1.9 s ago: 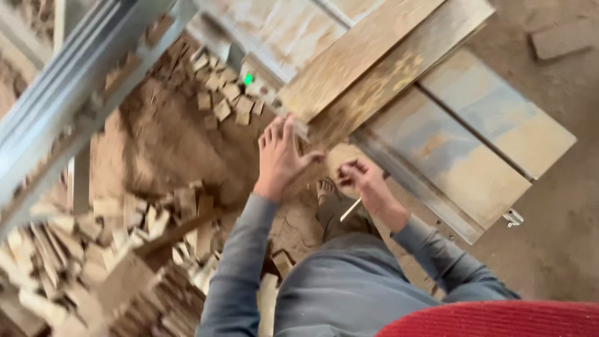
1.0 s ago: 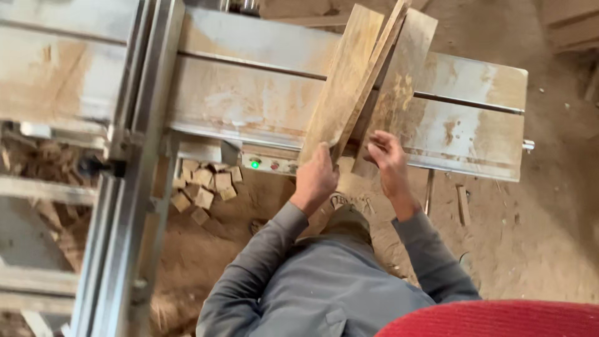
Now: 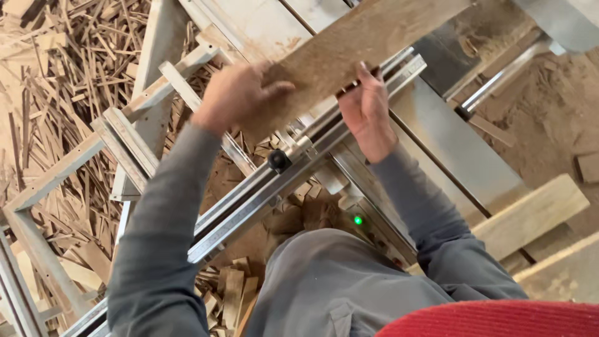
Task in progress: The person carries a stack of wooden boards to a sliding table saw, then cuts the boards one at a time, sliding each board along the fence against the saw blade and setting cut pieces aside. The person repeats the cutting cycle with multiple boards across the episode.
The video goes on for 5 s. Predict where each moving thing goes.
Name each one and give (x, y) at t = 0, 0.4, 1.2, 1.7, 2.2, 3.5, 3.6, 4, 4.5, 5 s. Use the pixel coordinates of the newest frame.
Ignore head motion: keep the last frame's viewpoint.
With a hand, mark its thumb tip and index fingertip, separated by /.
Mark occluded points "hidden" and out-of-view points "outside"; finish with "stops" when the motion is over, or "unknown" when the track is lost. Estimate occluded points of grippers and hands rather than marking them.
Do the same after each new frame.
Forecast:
stack of wooden boards: (346, 51) (320, 57) (331, 75) (324, 71) (331, 76) (342, 89) (343, 86) (342, 78) (350, 68) (352, 61)
sliding saw table with fence: (379, 117) (379, 117) (379, 117) (379, 117) (379, 117) (379, 117) (379, 117) (379, 117) (369, 102) (364, 94)
left hand: (289, 85)/(277, 74) (265, 68)/(259, 76) (270, 120)/(277, 120) (263, 150)/(263, 132) (263, 153)/(273, 129) (289, 147)/(291, 129) (293, 148)/(292, 132) (284, 146)/(290, 130) (326, 108)/(317, 101) (315, 111)/(311, 95)
right hand: (358, 66)/(360, 53) (305, 89)/(311, 78) (292, 99)/(292, 98) (318, 98)/(319, 91) (323, 102)/(323, 90) (351, 91)/(349, 84) (349, 92)/(347, 84) (339, 92)/(339, 81) (320, 113)/(323, 107) (317, 113)/(319, 112)

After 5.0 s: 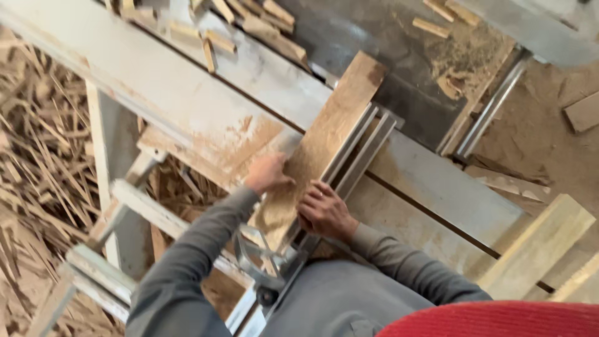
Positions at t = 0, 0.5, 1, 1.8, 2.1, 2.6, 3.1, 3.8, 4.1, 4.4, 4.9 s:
stack of wooden boards: (318, 145) (316, 147) (308, 154) (316, 162) (322, 167) (324, 170) (323, 174) (325, 164) (322, 153) (324, 154) (328, 158)
square wood offcut: hidden hidden (334, 54) (334, 54) (334, 54) (316, 34) (385, 34) (387, 43) (435, 96) (391, 247) hidden
sliding saw table with fence: (342, 168) (340, 171) (338, 175) (340, 178) (344, 182) (346, 184) (347, 186) (346, 185) (344, 183) (340, 184) (340, 188)
left hand: (294, 183)/(284, 165) (290, 182)/(279, 164) (286, 177)/(273, 160) (301, 178)/(291, 158) (305, 184)/(292, 163) (306, 189)/(293, 171) (306, 189)/(292, 171) (310, 182)/(298, 162) (300, 185)/(288, 166) (284, 202)/(267, 197) (292, 199)/(285, 189)
right hand: (299, 209)/(300, 207) (299, 212)/(297, 208) (299, 209)/(298, 206) (403, 120)/(403, 121) (329, 24)/(335, 13) (323, 31)/(328, 21) (392, 35)/(398, 29) (379, 48)/(391, 17) (435, 113)/(444, 89) (396, 252)/(388, 240) (311, 269)/(310, 267)

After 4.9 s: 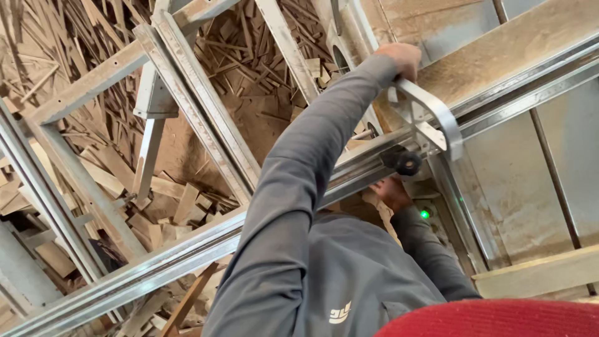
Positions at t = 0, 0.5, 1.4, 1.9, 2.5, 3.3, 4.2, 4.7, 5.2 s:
stack of wooden boards: (496, 61) (508, 32) outside outside (497, 46) (486, 59) (484, 57) (475, 57) (477, 52)
sliding saw table with fence: (510, 101) (510, 101) (510, 101) (510, 101) (510, 101) (510, 101) (511, 90) stops
left hand: (412, 90)/(406, 77) (429, 66)/(427, 48) outside (525, 20)/(533, 3) (408, 92)/(424, 59) (409, 99)/(399, 75) (413, 87)/(407, 64) (409, 80)/(403, 56) (412, 69)/(401, 50)
right hand: (368, 173)/(364, 171) (448, 193)/(444, 186) outside (598, 13)/outside outside (598, 1)/outside (431, 111)/(440, 104) (438, 107)/(443, 101) (440, 104)/(446, 100)

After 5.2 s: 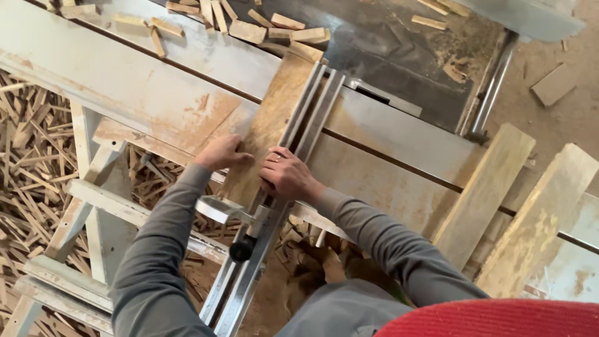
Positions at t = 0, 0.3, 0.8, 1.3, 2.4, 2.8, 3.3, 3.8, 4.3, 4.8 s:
stack of wooden boards: (271, 126) (266, 125) (269, 130) (279, 126) outside outside outside outside outside outside
sliding saw table with fence: (304, 136) (301, 134) (299, 141) (307, 138) (295, 144) stops
left hand: (253, 158)/(238, 151) (248, 155)/(233, 148) (256, 156)/(247, 152) (273, 156)/(253, 138) (236, 239)/(206, 211) (241, 267)/(215, 265) (246, 267)/(220, 262) stops
right hand: (262, 180)/(263, 175) (260, 180)/(265, 176) (263, 176)/(264, 176) (269, 174)/(268, 172) (347, 8)/outside outside outside outside outside outside

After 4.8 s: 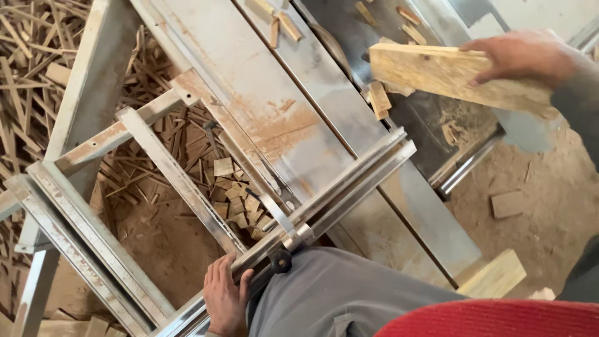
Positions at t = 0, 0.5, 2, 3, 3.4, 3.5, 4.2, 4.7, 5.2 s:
stack of wooden boards: (459, 77) (440, 212) (413, 247) stops
handful of small wood scraps: hidden (411, 86) (395, 47) (343, 126) (326, 131) (322, 135) (299, 144) (227, 163) (121, 244)
left hand: (250, 269)/(233, 255) (259, 244)/(246, 221) (238, 264)/(221, 250) (253, 252)/(236, 247) (213, 209)/(217, 208) (199, 199)/(207, 198) (149, 268)/(147, 263) (144, 297)/(134, 289) (153, 298)/(141, 292)
right hand: (476, 89)/(473, 50) (423, 234)/(447, 227) (377, 63)/(393, 40) (346, 145)/(357, 107) (331, 140)/(343, 105) (333, 140)/(344, 107) (327, 147)/(332, 118) (258, 151)/(264, 122) (243, 156)/(243, 138)

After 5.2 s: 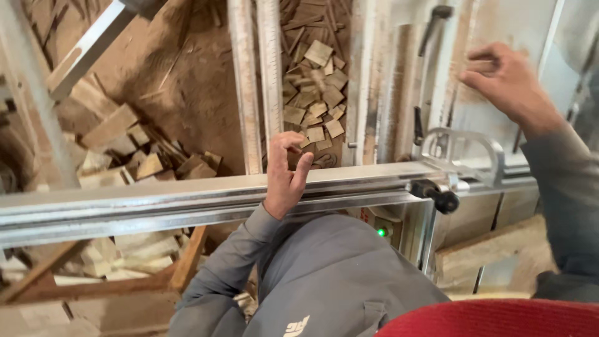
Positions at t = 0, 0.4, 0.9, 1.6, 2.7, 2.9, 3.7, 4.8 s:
stack of wooden boards: (487, 255) (487, 255) (512, 254) (478, 289) outside outside outside hidden
pale wooden board: hidden (479, 310) (479, 310) (479, 310) (463, 323) (454, 328) outside (471, 68)
yellow-stained wooden board: hidden outside outside outside outside outside outside (501, 92)
metal flip stop with black knob: (461, 159) (461, 159) (461, 159) (461, 159) (461, 159) (461, 159) (461, 159) (464, 171)
left hand: (311, 155)/(302, 142) (384, 238)/(386, 228) (441, 246)/(458, 231) (425, 299)/(429, 290) (410, 316)/(411, 308) (400, 316)/(405, 300) outside/(439, 328) (447, 70)/(459, 39)
right hand: (462, 78)/(472, 59) (507, 313)/(502, 314) (450, 257)/(468, 268) (445, 300)/(439, 284) outside (406, 327)/(412, 335) outside/(428, 335) (444, 195)/(452, 186)

